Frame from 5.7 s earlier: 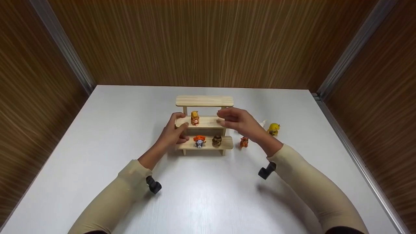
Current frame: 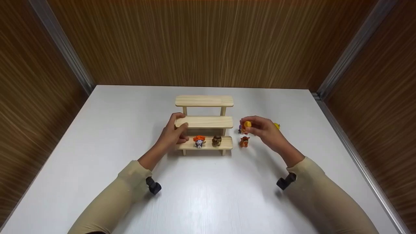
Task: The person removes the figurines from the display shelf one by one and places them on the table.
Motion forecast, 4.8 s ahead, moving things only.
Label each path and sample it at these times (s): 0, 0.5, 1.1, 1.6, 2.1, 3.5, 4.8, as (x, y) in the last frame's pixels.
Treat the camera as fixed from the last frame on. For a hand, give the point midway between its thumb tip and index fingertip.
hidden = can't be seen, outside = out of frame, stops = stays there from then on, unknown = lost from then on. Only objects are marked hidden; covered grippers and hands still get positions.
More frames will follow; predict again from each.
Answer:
orange figurine with yellow top: (246, 127) (255, 132) (257, 138) (258, 142) stops
right hand: (246, 123) (254, 129) (257, 134) (259, 138) (259, 140) (259, 136) (242, 133)

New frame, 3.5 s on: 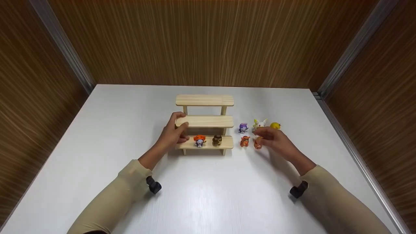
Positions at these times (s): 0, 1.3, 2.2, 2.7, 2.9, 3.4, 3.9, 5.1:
dark brown figurine: (217, 140) (217, 140) (217, 140) (216, 139) (216, 139) (216, 139) (217, 140) (228, 140)
right hand: (259, 135) (243, 133) (223, 135) (219, 135) (219, 136) (219, 136) (219, 137) (232, 135)

